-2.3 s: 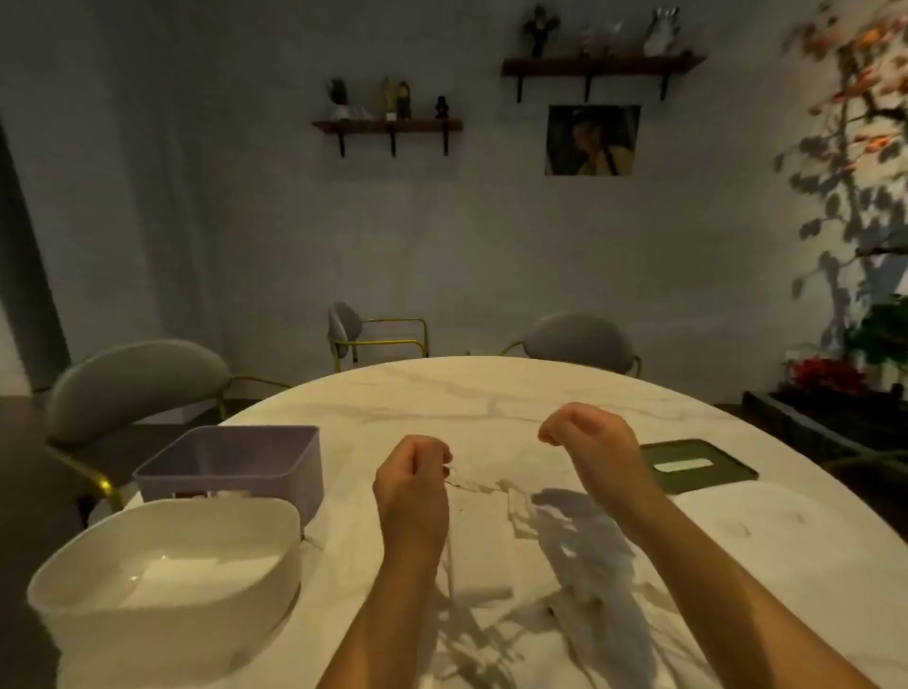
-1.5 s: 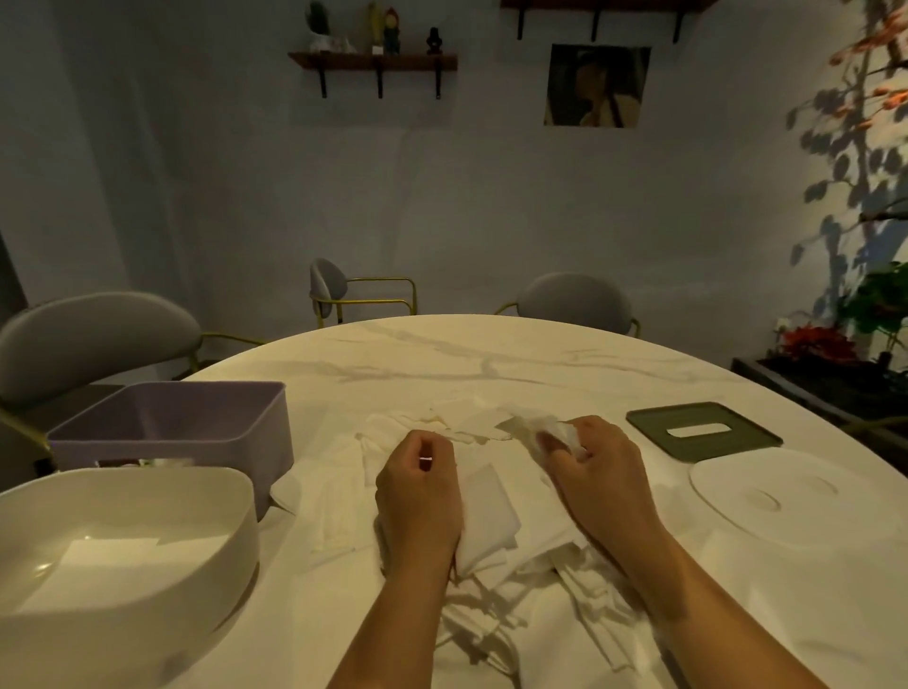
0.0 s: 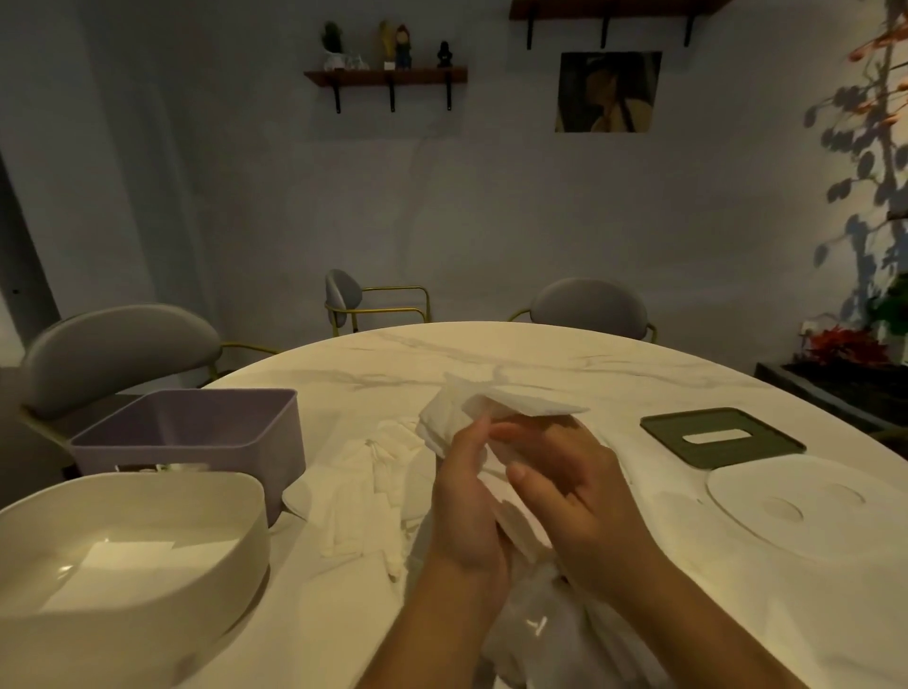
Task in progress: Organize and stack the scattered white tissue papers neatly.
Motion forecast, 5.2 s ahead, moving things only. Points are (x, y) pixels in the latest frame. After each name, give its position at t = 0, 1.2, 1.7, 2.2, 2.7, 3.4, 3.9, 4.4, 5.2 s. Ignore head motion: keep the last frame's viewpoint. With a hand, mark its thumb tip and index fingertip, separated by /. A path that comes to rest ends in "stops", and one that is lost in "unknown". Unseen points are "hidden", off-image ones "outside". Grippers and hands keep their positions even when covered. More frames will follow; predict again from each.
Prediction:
stack of white tissue papers: (475, 419) (444, 463) (454, 461) (456, 468) (460, 471) (465, 472) (521, 482) (486, 476) (486, 451)
left hand: (479, 402)/(524, 391) (414, 431)/(427, 418) (408, 421)/(430, 412) (416, 422)/(438, 422) (418, 421)/(440, 424) (422, 424)/(454, 422) (506, 459)/(517, 437) (475, 449)/(480, 434) (479, 422)/(475, 411)
right hand: (507, 460)/(480, 428) (562, 457)/(557, 476) (631, 420)/(612, 445) (582, 420)/(605, 382) (583, 455)/(586, 422) (682, 417)/(661, 425) (635, 370)/(652, 365) (603, 418)/(609, 412) (521, 405)/(541, 372)

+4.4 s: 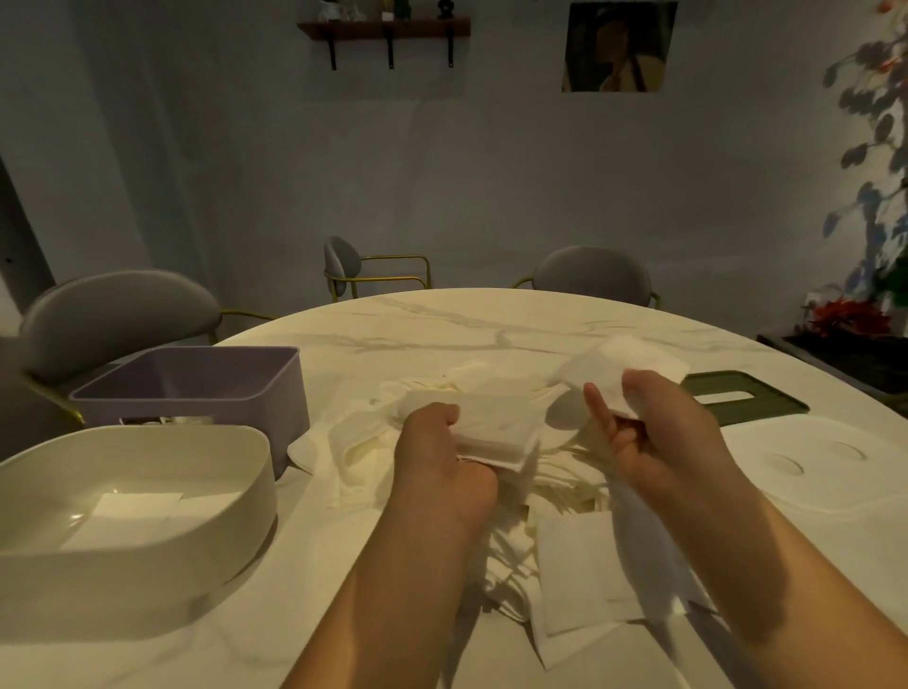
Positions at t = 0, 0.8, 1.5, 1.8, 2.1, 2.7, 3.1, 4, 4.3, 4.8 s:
stack of white tissue papers: (491, 426) (493, 399) (528, 413) (548, 458) (529, 510) (524, 573) (527, 578) (534, 595) (536, 596) (516, 582)
left hand: (479, 401)/(484, 387) (484, 373)/(480, 364) (509, 421)/(470, 371) (506, 460)/(467, 418) (489, 536)/(449, 466) (490, 559)/(455, 479) (503, 551)/(456, 491) (515, 567)/(470, 494) (487, 525)/(477, 516) (367, 502)/(363, 503)
right hand: (609, 372)/(614, 367) (528, 354)/(547, 323) (547, 400)/(568, 371) (595, 492)/(577, 419) (568, 506)/(602, 467) (544, 557)/(581, 461) (577, 608)/(582, 491) (566, 559)/(582, 481) (550, 584)/(566, 476) (567, 546)/(564, 516)

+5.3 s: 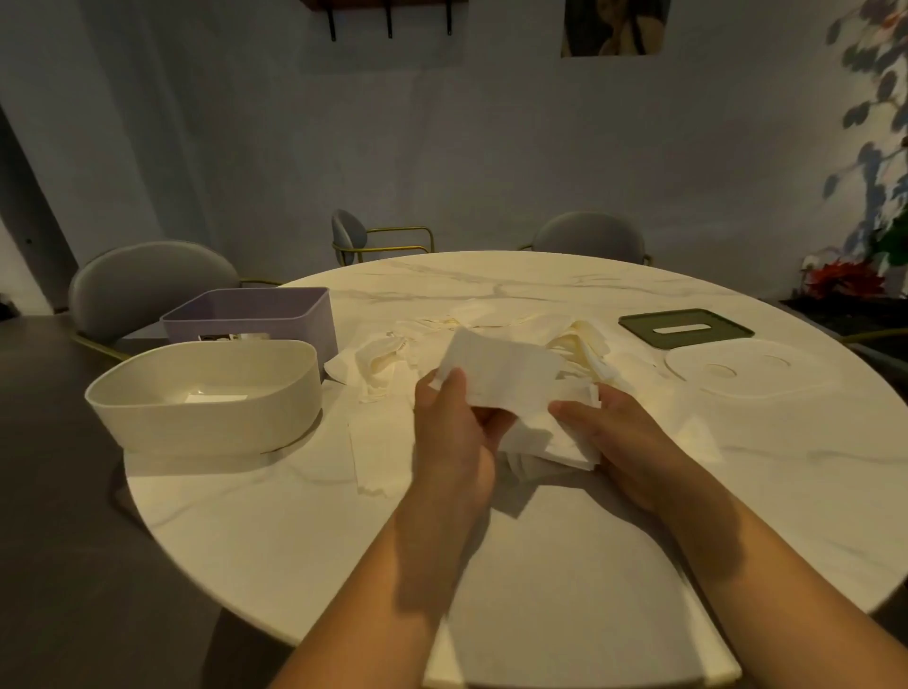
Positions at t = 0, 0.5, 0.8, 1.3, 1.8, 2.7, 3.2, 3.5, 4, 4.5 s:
stack of white tissue papers: (516, 398) (530, 405) (517, 413) (527, 408) (518, 429) (515, 432) (515, 435) (514, 438) (524, 438) (523, 432)
left hand: (466, 370)/(468, 351) (487, 386)/(476, 373) (473, 398)/(460, 388) (493, 415)/(453, 373) (500, 438)/(464, 344) (507, 428)/(478, 367) (483, 436)/(490, 387) (489, 433)/(495, 398) (492, 429)/(490, 395) (494, 445)/(485, 363)
right hand: (542, 396)/(544, 378) (544, 389)/(528, 380) (541, 378)/(517, 371) (557, 397)/(545, 362) (534, 420)/(526, 381) (524, 417)/(537, 390) (535, 413)/(533, 410) (535, 429)/(539, 414) (562, 388)/(559, 391) (534, 425)/(547, 354)

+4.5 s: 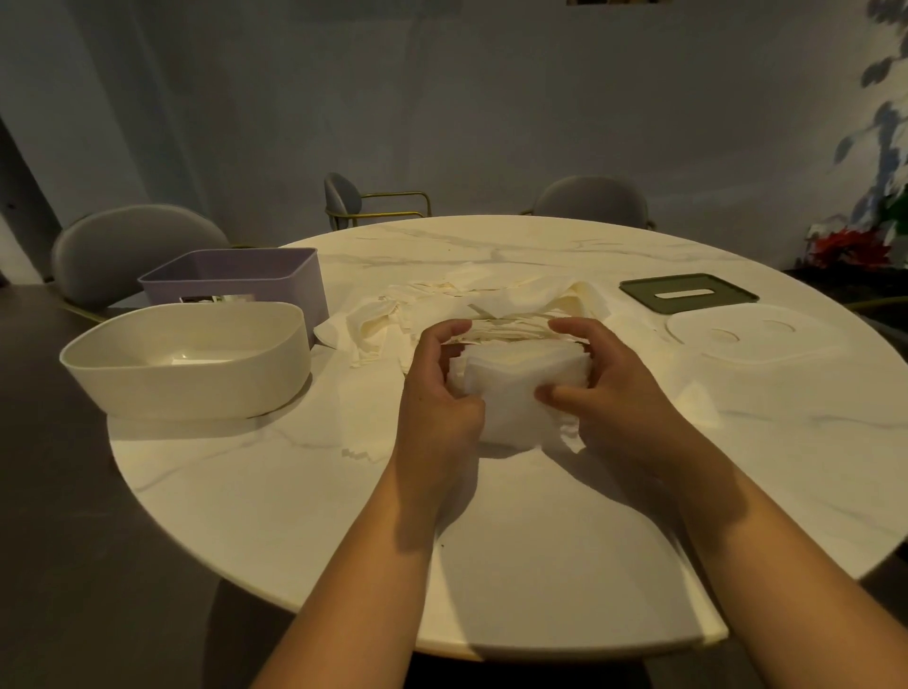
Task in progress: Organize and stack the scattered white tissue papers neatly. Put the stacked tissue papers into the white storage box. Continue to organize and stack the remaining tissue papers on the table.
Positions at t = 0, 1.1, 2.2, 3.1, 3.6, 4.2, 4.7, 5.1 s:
stack of white tissue papers: (516, 393) (543, 386) (236, 243) (181, 347) (202, 350) stops
left hand: (486, 408)/(477, 322) (547, 410)/(507, 349) (145, 279)/(158, 265) (110, 327)/(115, 299) (120, 307)/(134, 292) (442, 292)/(444, 286) (481, 304)/(475, 286) (478, 292)/(470, 276)
right hand: (528, 388)/(543, 314) (555, 325)/(588, 300) (230, 242)/(255, 228) (160, 339)/(208, 333) (187, 272)/(201, 278) (470, 277)/(463, 268) (507, 323)/(509, 292) (518, 319)/(516, 304)

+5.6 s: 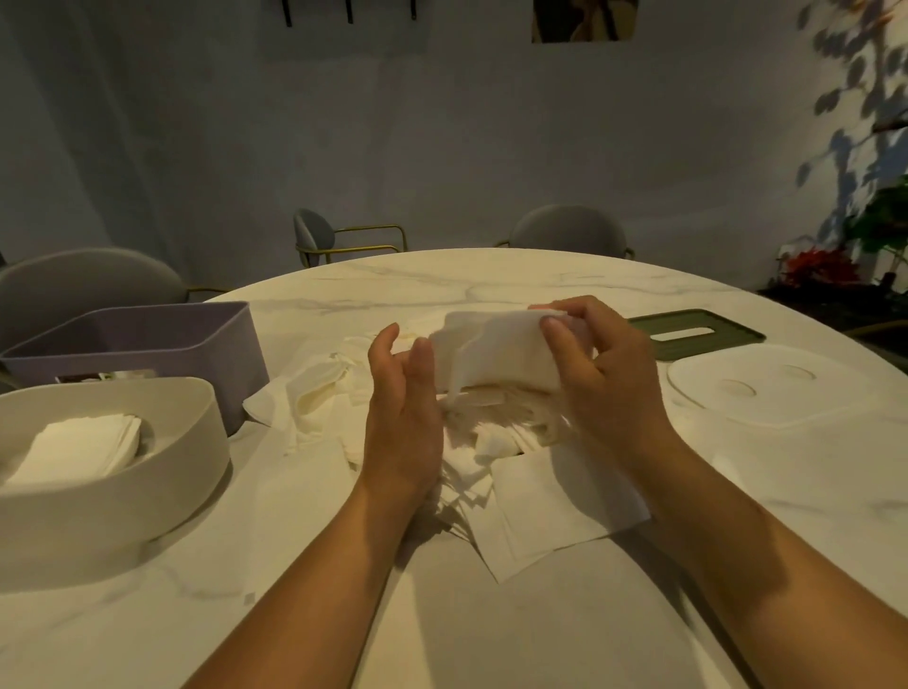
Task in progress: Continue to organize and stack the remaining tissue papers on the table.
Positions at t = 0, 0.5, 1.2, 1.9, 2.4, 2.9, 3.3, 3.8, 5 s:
stack of white tissue papers: (497, 349) (580, 337) (432, 374) (412, 381) (433, 384) (451, 386) (432, 390) (470, 410) (416, 402)
left hand: (422, 333)/(401, 306) (451, 331)/(420, 298) (403, 339)/(450, 336) (353, 327)/(400, 332) (397, 312)/(442, 324) (474, 317)/(480, 316) (394, 351)/(425, 337) (466, 354)/(497, 351) (383, 335)/(420, 350)
right hand: (534, 313)/(534, 307) (610, 323)/(602, 320) (467, 384)/(459, 353) (545, 337)/(535, 337) (599, 329)/(591, 325) (479, 354)/(476, 326) (475, 416)/(466, 352) (504, 341)/(522, 240) (529, 367)/(521, 354)

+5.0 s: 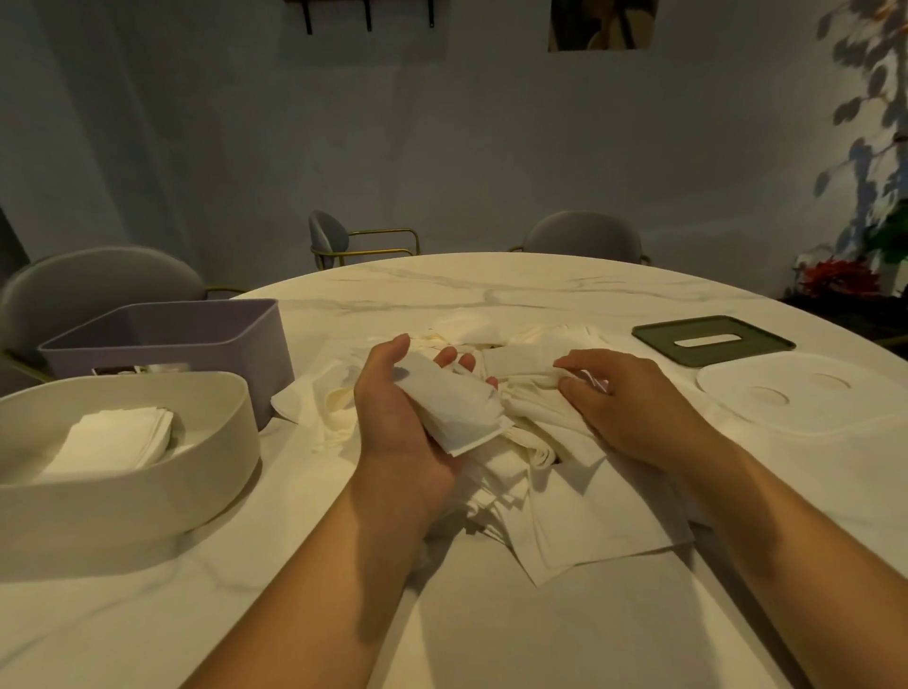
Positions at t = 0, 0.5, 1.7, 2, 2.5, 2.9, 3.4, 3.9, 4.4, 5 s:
stack of white tissue papers: (451, 402) (458, 398) (436, 396) (450, 399) (513, 417) (515, 419) (509, 411) (510, 415) (508, 407) (477, 378)
left hand: (419, 334)/(456, 350) (427, 326)/(475, 341) (384, 346)/(428, 345) (396, 337)/(437, 340) (466, 341)/(523, 359) (466, 339)/(518, 359) (427, 321)/(510, 337) (484, 369)/(531, 360) (482, 344)/(522, 350) (447, 345)/(452, 333)
right hand: (560, 369)/(550, 357) (592, 328)/(598, 328) (653, 334)/(651, 331) (704, 301)/(700, 304) (659, 297)/(650, 295) (603, 316)/(587, 322) (508, 377)/(506, 364) (516, 362)/(503, 360) (521, 361)/(508, 355) (523, 326)/(519, 310)

